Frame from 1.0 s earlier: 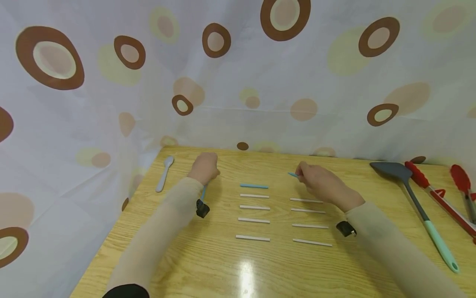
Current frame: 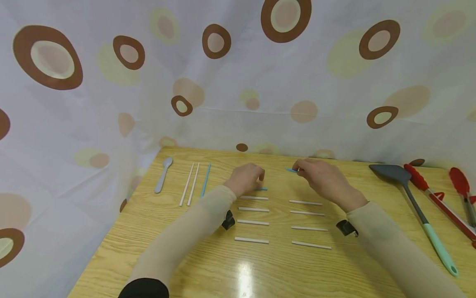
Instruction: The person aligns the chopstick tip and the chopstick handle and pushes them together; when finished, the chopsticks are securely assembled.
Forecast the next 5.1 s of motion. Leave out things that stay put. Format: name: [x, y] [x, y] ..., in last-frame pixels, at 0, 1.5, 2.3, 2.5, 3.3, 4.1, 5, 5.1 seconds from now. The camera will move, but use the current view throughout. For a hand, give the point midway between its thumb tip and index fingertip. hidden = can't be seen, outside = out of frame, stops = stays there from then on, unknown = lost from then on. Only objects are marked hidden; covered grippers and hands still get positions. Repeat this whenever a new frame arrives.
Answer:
blue chopstick tip: [296, 171] [294, 171] [287, 171] [286, 171] [286, 172] stops
blue chopstick handle: [260, 189] [264, 169] [271, 170] [271, 170] [273, 172] [276, 170] [273, 171] [271, 172]
left hand: [266, 182] [268, 168] [272, 170] stops

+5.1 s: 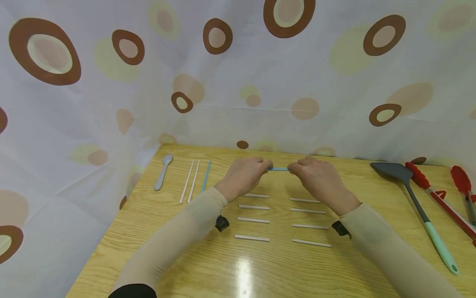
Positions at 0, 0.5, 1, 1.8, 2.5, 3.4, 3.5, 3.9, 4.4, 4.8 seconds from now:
blue chopstick tip: [284, 170] [283, 166] [243, 157] [220, 166] [216, 164] [215, 170] stops
blue chopstick handle: [272, 170] [268, 170] [237, 168] [213, 196] [211, 196] [212, 189] [212, 189] stops
white chopstick tip: [306, 199] [306, 199] [306, 199] [306, 199] [301, 199] [300, 190] [300, 190] [298, 186] [299, 182] [298, 176]
white chopstick handle: [254, 195] [254, 195] [254, 195] [254, 195] [254, 195] [254, 195] [254, 195] [254, 195] [259, 195] [262, 178]
left hand: [274, 170] [267, 172] [240, 172] [224, 176] [221, 175] [243, 177] [248, 180] [263, 194] [262, 193] [264, 178]
right hand: [294, 171] [290, 168] [298, 187] [304, 199] [306, 199] [308, 188] [306, 188] [303, 186] [304, 183] [304, 177]

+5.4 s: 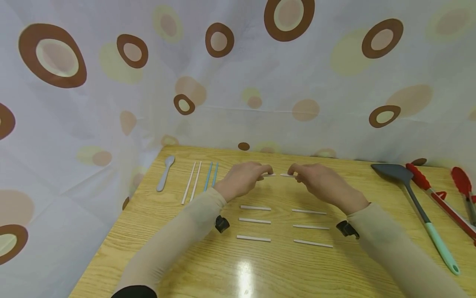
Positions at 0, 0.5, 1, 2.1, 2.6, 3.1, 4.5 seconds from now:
white chopstick tip: [291, 175] [286, 175] [285, 175] [285, 175] [284, 177] [282, 181] [226, 169]
white chopstick handle: [268, 175] [269, 175] [270, 175] [275, 174] [275, 176] [270, 181] [221, 195]
left hand: [271, 176] [272, 176] [272, 175] [271, 174] [271, 175] [269, 181] [230, 186]
right hand: [298, 178] [295, 179] [295, 178] [295, 178] [295, 178] [292, 181] [301, 204]

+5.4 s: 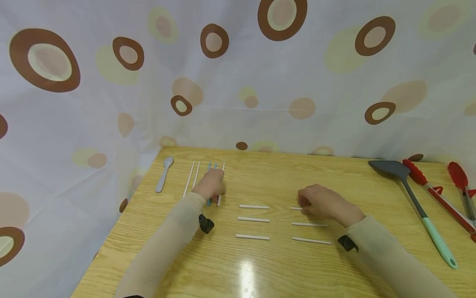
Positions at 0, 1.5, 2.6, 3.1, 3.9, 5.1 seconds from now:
white chopstick tip: [300, 209] [294, 189] [289, 172] [284, 172] [281, 175] [275, 175]
white chopstick handle: [254, 206] [259, 206] [264, 173] [267, 172] stops
left hand: [230, 185] [261, 205] [265, 173] stops
right hand: [305, 206] [298, 189] [295, 175] [292, 174] stops

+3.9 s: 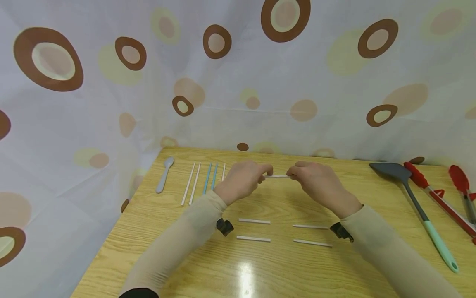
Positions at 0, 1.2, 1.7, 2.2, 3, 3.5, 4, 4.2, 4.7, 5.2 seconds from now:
white chopstick tip: [284, 176] [279, 176] [281, 178] [277, 171] [239, 170] [234, 172] stops
white chopstick handle: [270, 176] [267, 177] [269, 180] [267, 178] [235, 196] [232, 197] [229, 197] stops
white chopstick tip: [311, 227] [311, 227] [311, 227] [311, 227] [311, 227] [311, 227] [303, 225] [303, 224] [304, 214] [307, 206]
left hand: [269, 176] [268, 177] [274, 181] [266, 184] [242, 186] [241, 181] [239, 181] [239, 178] [249, 183] [264, 215]
right hand: [294, 177] [291, 178] [292, 179] [287, 178] [299, 214] [307, 222] [310, 223] [310, 222] [312, 213] [311, 206]

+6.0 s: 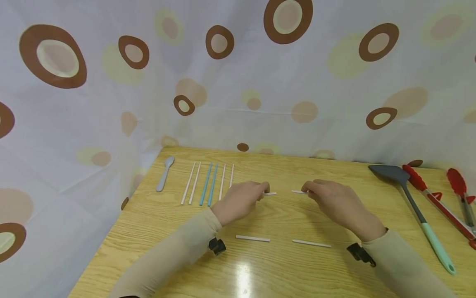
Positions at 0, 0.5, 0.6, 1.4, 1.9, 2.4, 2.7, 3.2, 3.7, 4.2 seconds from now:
white chopstick tip: [303, 192] [298, 186] [297, 187] [289, 190] [290, 189] [288, 188] [287, 188] [286, 189] [283, 190] [284, 175]
white chopstick handle: [267, 194] [269, 187] [269, 187] [275, 190] [278, 188] [277, 187] [277, 188] [277, 189] [275, 192] [271, 185]
left hand: [266, 193] [271, 187] [272, 187] [274, 189] [274, 189] [274, 186] [273, 186] [272, 187] [276, 193] [273, 188]
right hand: [308, 193] [304, 189] [302, 189] [301, 192] [302, 191] [301, 190] [301, 190] [300, 189] [294, 189] [294, 185]

